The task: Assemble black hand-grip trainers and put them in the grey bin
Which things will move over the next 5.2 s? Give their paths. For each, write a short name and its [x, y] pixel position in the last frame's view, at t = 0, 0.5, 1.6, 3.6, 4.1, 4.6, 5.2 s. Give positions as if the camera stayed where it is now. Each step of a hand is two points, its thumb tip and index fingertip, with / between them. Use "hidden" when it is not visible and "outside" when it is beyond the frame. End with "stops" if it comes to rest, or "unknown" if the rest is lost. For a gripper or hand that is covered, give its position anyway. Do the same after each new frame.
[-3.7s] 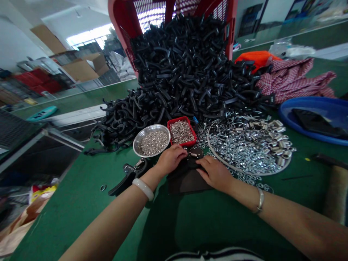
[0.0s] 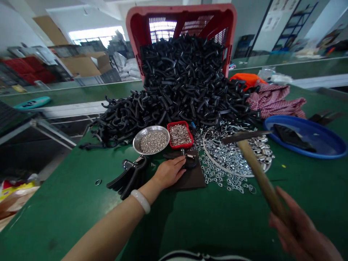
black hand-grip trainer: [186, 161] [183, 160] [180, 162] [123, 178] [138, 168] stops
wooden-handled hammer: hidden [231, 161] [208, 161] hidden [295, 181] stops
black plastic handle with barrel end: hidden hidden hidden hidden hidden [203, 104] [193, 145]
left hand: [185, 170]/[186, 160] [183, 171]/[186, 160] [181, 168]/[177, 153] [134, 156]/[128, 148] [179, 134]/[175, 134] [202, 153]/[203, 154] [194, 136]/[195, 140]

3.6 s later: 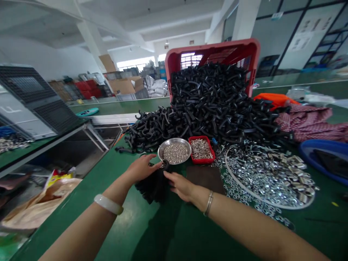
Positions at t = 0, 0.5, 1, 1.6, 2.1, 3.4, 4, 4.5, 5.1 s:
black hand-grip trainer: [159, 181] [168, 175] stops
black plastic handle with barrel end: hidden hidden [225, 122] [216, 161] [221, 167] [228, 170] [219, 175] [222, 179] [221, 182]
small silver metal nut: hidden hidden hidden hidden [257, 157] [243, 158] [230, 160] [232, 160] [227, 160]
left hand: [162, 163]/[156, 156] [202, 148]/[198, 148] [225, 170]/[226, 172] [217, 152]/[218, 156] [227, 171]/[223, 169] [238, 162]/[237, 162] [227, 166]/[226, 168] [230, 170]/[226, 170] [228, 176]/[229, 175]
right hand: [164, 174]/[162, 171] [193, 162]/[191, 162] [218, 125]/[221, 123] [239, 156]/[237, 155] [258, 157]/[256, 156] [247, 160]/[243, 155] [236, 166]/[233, 163] [231, 162]/[230, 156] [227, 162]/[223, 156]

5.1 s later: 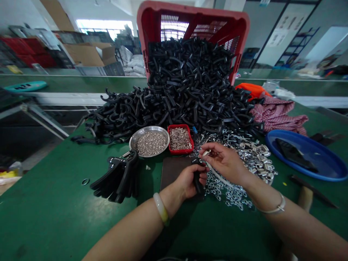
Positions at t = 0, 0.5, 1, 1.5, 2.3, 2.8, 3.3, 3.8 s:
black plastic handle with barrel end: [197, 176] [192, 179] [183, 172] [182, 173] [190, 170] [189, 170] [183, 170] [181, 174]
silver metal bracket with bolt: hidden hidden hidden hidden hidden hidden [236, 137] [184, 153]
small silver metal nut: [206, 153] [200, 160] hidden hidden hidden hidden hidden hidden
left hand: [205, 169]/[206, 168] [198, 172]/[200, 170] [181, 154]/[186, 163] [181, 153]/[185, 164] [189, 150]/[195, 160] [192, 153]/[193, 159] [181, 151]/[187, 157] [173, 154]/[187, 164]
right hand: [205, 156]/[201, 149] [203, 153]/[199, 153] [198, 152]/[197, 153] [199, 147]/[198, 147] [195, 157]/[194, 156] [202, 157]/[200, 151] [236, 140]/[237, 139] [191, 169]/[186, 164]

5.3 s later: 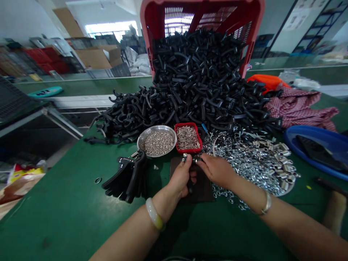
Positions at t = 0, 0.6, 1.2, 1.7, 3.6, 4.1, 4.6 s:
wooden-handled hammer: [333, 213] [333, 213] [333, 213] [333, 213] hidden [331, 223] [347, 211]
silver metal bracket with bolt: [185, 157] [186, 157] [191, 159] [199, 164] [205, 171] stops
left hand: [191, 153]/[193, 161] [192, 153]/[194, 161] [199, 159]/[198, 168] [202, 186]/[193, 169] [195, 158]/[197, 160] [199, 160]/[197, 160] [201, 166]/[196, 165]
right hand: [197, 157]/[200, 166] [200, 159]/[201, 167] [199, 161]/[202, 173] [200, 165]/[195, 161] unknown

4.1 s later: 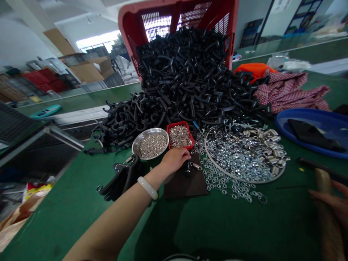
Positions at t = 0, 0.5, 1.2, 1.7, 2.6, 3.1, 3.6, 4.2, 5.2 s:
wooden-handled hammer: [326, 203] [334, 189] [214, 158] hidden hidden hidden [315, 205] stops
black plastic handle with barrel end: [186, 168] [187, 169] [184, 166] [181, 165] [192, 159] [199, 167] [191, 170] [190, 171] [190, 187]
black plastic handle with hooked end: hidden hidden hidden hidden [122, 119] [104, 100] [180, 156] [178, 153] [175, 173]
silver metal bracket with bolt: [197, 167] [197, 167] [195, 165] [190, 160] [201, 146] [209, 152] [201, 152] [201, 154] [189, 167]
left hand: [190, 157]/[189, 157] [192, 162]/[189, 161] [189, 178]/[184, 160] [190, 174]/[180, 157] [122, 125]/[121, 114] [111, 96]/[105, 99] [194, 149]/[185, 146] [186, 144]/[185, 150] [180, 154]/[183, 165]
right hand: [312, 188]/[324, 179] [309, 192]/[321, 173] [217, 173]/[207, 153] unknown

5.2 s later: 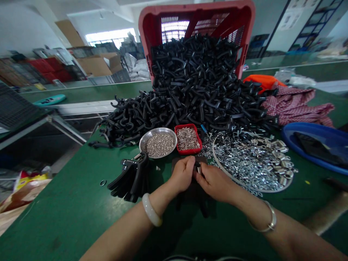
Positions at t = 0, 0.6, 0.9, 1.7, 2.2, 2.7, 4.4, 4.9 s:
black plastic handle with barrel end: [201, 190] [199, 171] [191, 172] [187, 175] [187, 175] [187, 175] [190, 180] [186, 175]
black plastic handle with hooked end: [186, 174] [193, 158] [187, 160] [184, 162] [184, 162] [184, 162] [187, 172] hidden
silver metal bracket with bolt: [200, 170] [200, 161] [196, 162] [197, 169] [197, 169] [197, 169] [197, 170] hidden
left hand: [193, 156]/[195, 167] [207, 180]/[190, 154] [201, 183]/[186, 157] [180, 140]/[181, 141] [185, 138]/[185, 140] [182, 151]/[184, 148] [195, 193]/[192, 164] [191, 185]/[189, 161]
right hand: [195, 170]/[197, 172] [200, 156]/[196, 160] [197, 154]/[200, 166] [189, 136]/[189, 137] [204, 162]/[204, 164] [202, 164]/[201, 165] unknown

